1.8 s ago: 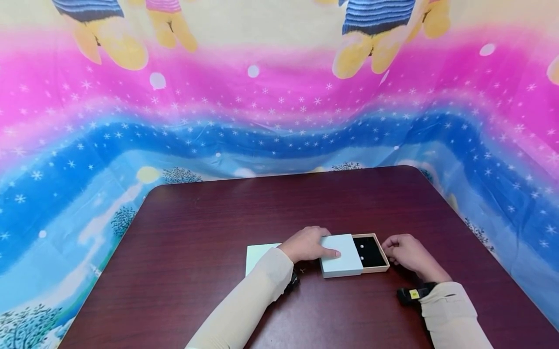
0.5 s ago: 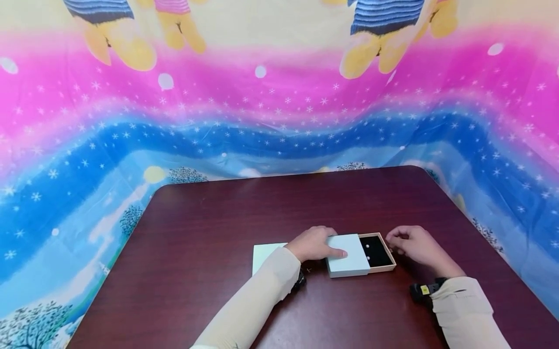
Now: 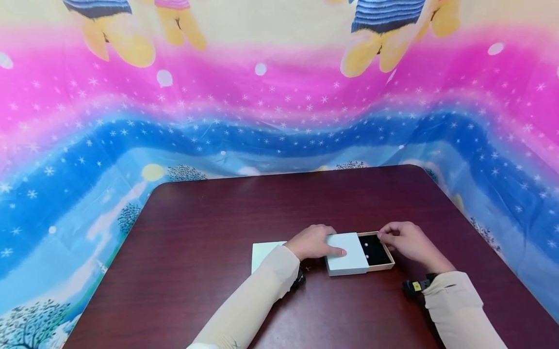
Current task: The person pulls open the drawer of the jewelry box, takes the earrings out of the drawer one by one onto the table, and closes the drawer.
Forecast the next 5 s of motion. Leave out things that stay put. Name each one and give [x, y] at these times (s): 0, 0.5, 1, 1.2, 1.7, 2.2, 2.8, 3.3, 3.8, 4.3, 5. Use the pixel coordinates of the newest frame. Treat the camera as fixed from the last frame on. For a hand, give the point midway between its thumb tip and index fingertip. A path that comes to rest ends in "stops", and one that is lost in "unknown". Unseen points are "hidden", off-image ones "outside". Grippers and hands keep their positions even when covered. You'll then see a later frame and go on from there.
right hand: [382, 237] [376, 237] [370, 239] [369, 240] [367, 242] [365, 244] [366, 246] [367, 248] [368, 248] stops

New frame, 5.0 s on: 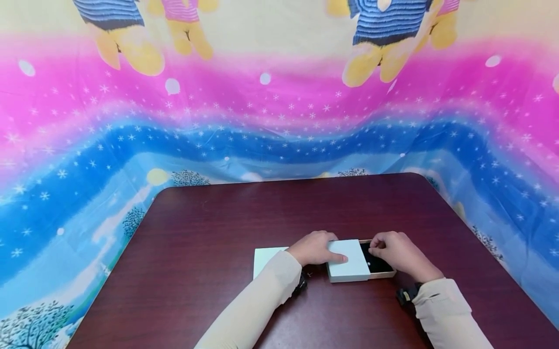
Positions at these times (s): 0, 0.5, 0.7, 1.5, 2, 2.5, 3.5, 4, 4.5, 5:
pearl stud earring: [369, 250] [374, 247] [375, 246] [381, 244] [384, 243] [388, 244] [390, 246] stops
right hand: [373, 252] [377, 249] [379, 247] [385, 246] [389, 245] [393, 245] [395, 249] stops

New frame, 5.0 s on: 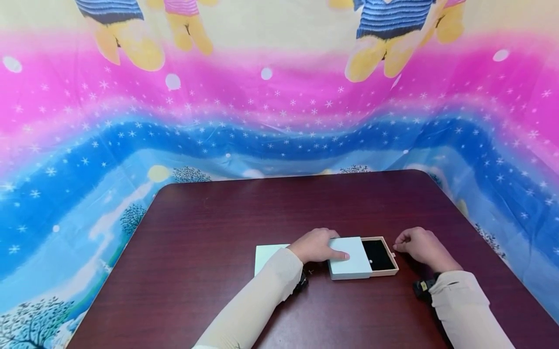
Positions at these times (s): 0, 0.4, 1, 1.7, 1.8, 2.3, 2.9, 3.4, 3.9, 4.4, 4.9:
right hand: [400, 248] [399, 248] [399, 248] [399, 248] [399, 249] [399, 247] [398, 242] [393, 240] [389, 241] [385, 245] [382, 249]

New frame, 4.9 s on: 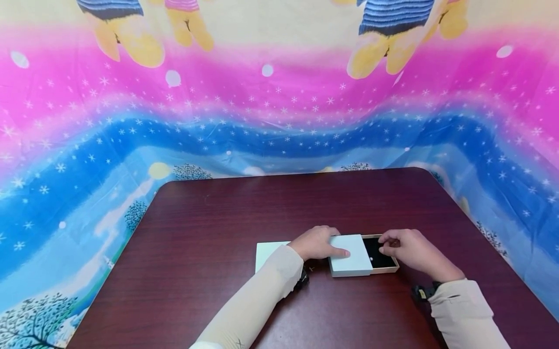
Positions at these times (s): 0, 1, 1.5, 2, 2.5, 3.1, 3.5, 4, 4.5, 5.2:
right hand: [383, 247] [378, 258] [375, 262] [374, 262] [374, 262] [374, 261] [373, 260] stops

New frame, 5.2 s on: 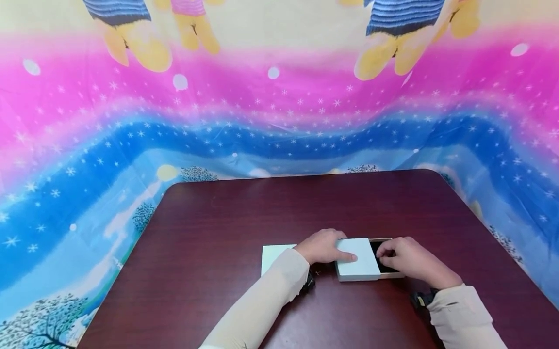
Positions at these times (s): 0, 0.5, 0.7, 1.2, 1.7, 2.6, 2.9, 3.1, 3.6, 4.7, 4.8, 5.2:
pearl stud earring: [378, 258] [379, 259] [379, 259] [384, 258] [392, 259] [406, 260] [409, 260] [410, 261] [414, 261] [417, 264] stops
right hand: [382, 261] [383, 261] [384, 262] [389, 262] [396, 262] [411, 263] [413, 263] [414, 264] [419, 264] [421, 268] stops

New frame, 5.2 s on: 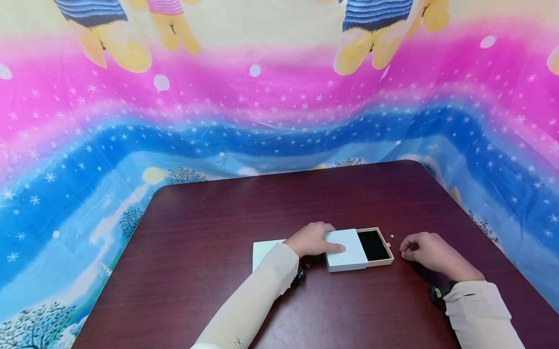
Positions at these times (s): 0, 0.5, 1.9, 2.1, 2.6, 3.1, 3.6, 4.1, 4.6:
right hand: [406, 255] [406, 255] [405, 251] [403, 249] [398, 243] [391, 245] stops

